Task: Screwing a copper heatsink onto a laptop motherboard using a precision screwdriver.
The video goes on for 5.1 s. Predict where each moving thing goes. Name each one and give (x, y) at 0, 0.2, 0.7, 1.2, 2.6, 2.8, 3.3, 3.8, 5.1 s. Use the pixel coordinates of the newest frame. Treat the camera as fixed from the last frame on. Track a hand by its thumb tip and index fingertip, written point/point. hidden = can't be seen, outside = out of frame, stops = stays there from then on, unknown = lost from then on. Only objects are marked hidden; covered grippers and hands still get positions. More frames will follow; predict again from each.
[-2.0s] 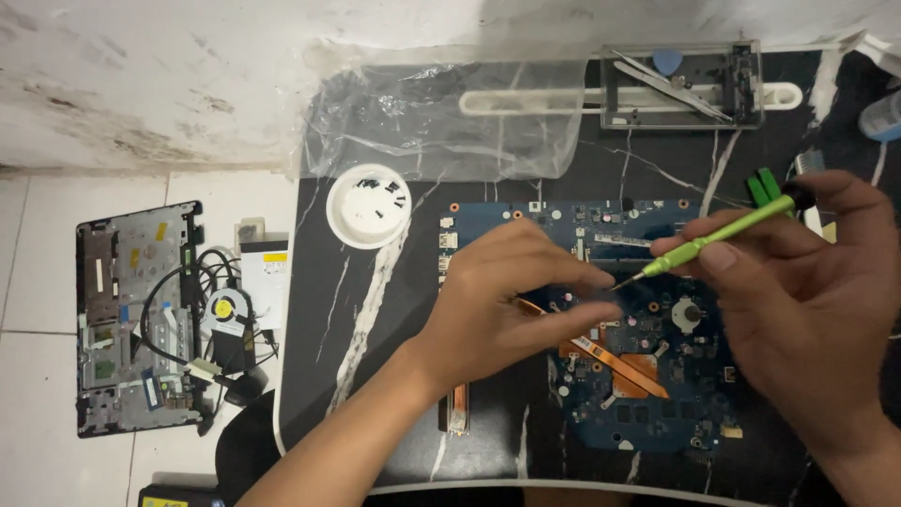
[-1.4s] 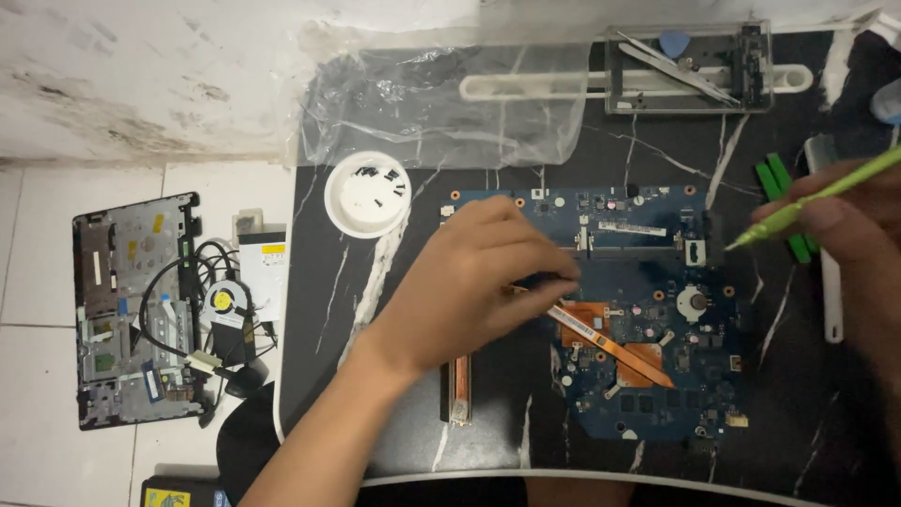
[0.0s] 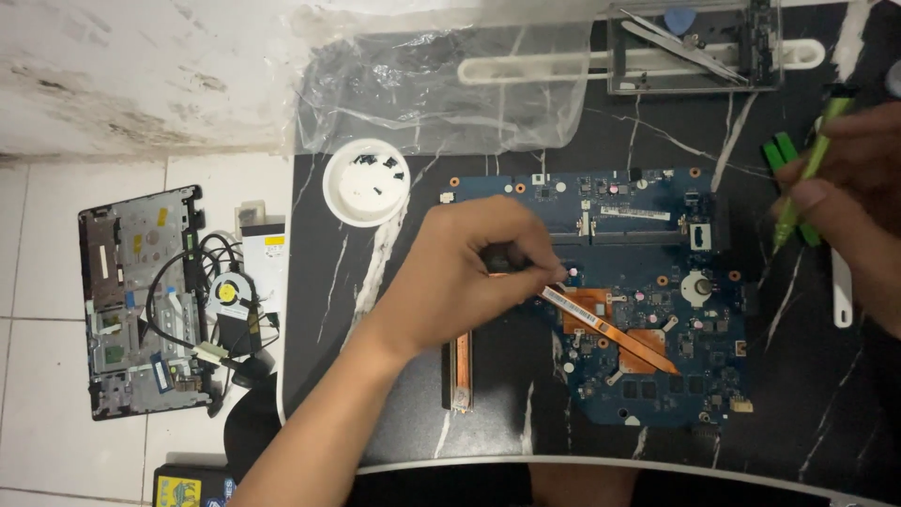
green precision screwdriver: (809, 172) (808, 172) (795, 178) (782, 183) (765, 183) (755, 185) (730, 194) (727, 192) (754, 180)
left hand: (559, 271)/(545, 275) (561, 268)/(527, 278) (571, 279)/(552, 277) (552, 287)/(530, 290) (531, 266)/(550, 265) (528, 258)/(557, 269) (521, 246)/(562, 265) (553, 244)/(570, 256) (518, 236)/(555, 247)
right hand: (801, 183)/(816, 126) (802, 183)/(801, 143) (790, 187)/(788, 145) (777, 190)/(778, 149) (756, 194)/(755, 160) (746, 202)/(744, 163) (724, 216)/(722, 172) (724, 209)/(723, 168) (746, 193)/(748, 150)

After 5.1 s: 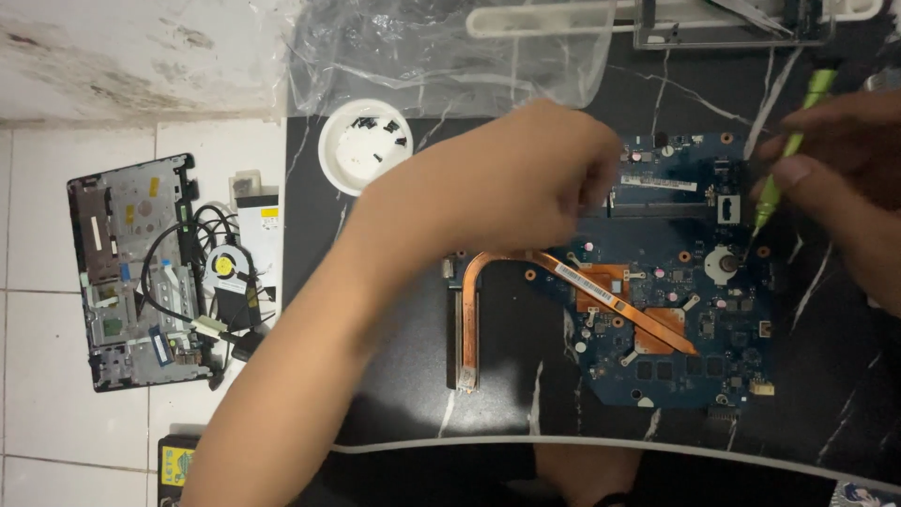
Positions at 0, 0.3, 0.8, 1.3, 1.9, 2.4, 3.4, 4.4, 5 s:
green precision screwdriver: (791, 146) (788, 150) (681, 185) (672, 196) (670, 209) (661, 246) (628, 240) (701, 204) (733, 191)
left hand: (533, 205)/(573, 219) (529, 277)/(525, 261) (526, 256)/(525, 258) (524, 259)/(523, 261) (520, 259)/(520, 260) (517, 258)/(516, 256) (515, 234)/(511, 247) (515, 246)/(515, 248) (583, 284)/(580, 241)
right hand: (781, 161)/(787, 112) (768, 163)/(770, 138) (652, 211)/(650, 185) (646, 230)/(644, 188) (641, 233)/(638, 207) (644, 271)/(630, 229) (640, 290)/(649, 230) (667, 224)/(668, 194) (720, 190)/(713, 169)

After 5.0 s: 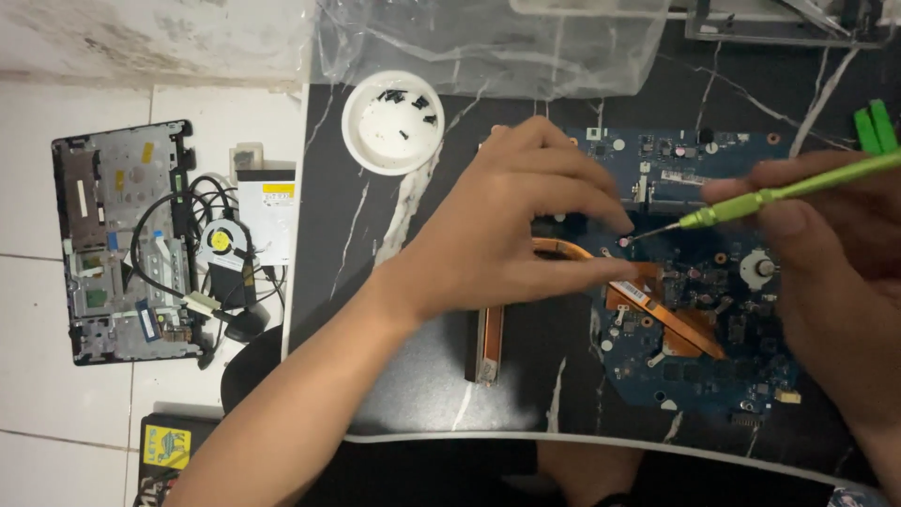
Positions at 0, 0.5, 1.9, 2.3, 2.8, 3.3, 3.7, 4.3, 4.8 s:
green precision screwdriver: (786, 193) (779, 197) (767, 232) (746, 238) (734, 234) (738, 228) (716, 230) (703, 232) (695, 240)
left hand: (630, 280)/(627, 235) (632, 257)/(633, 231) (622, 244)/(613, 242) (621, 253)/(614, 251) (619, 254)/(611, 253) (608, 258)/(616, 242) (576, 273)/(569, 247) (568, 260)/(563, 253) (574, 260)/(565, 248)
right hand: (771, 192)/(765, 170) (780, 192)/(767, 170) (712, 250)/(715, 213) (701, 267)/(710, 219) (699, 268)/(703, 209) (700, 263)/(711, 204) (704, 276)/(766, 193) (694, 280)/(751, 199) (684, 279)/(745, 221)

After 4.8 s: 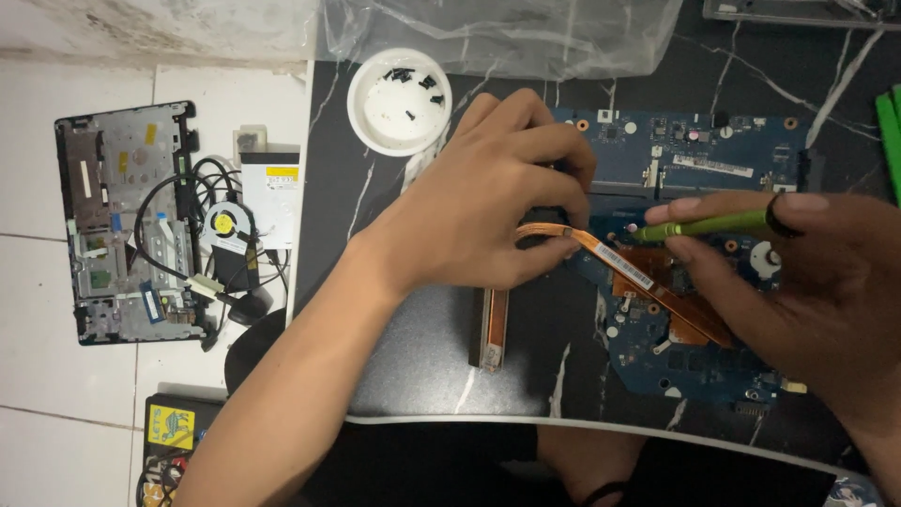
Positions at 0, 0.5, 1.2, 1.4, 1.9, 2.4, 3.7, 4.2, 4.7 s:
green precision screwdriver: (707, 225) (694, 232) (679, 236) (679, 236) (678, 236) (680, 238) hidden outside outside
left hand: (581, 245)/(573, 233) (582, 242)/(574, 232) (582, 238)/(570, 233) (586, 239)/(570, 235) (582, 242)/(571, 233) (586, 239)/(568, 235) (609, 182)/(593, 178) outside outside
right hand: (693, 267)/(760, 204) (695, 279)/(744, 208) (676, 291)/(724, 227) (684, 293)/(723, 226) (677, 285)/(726, 220) (670, 279)/(734, 215) unknown

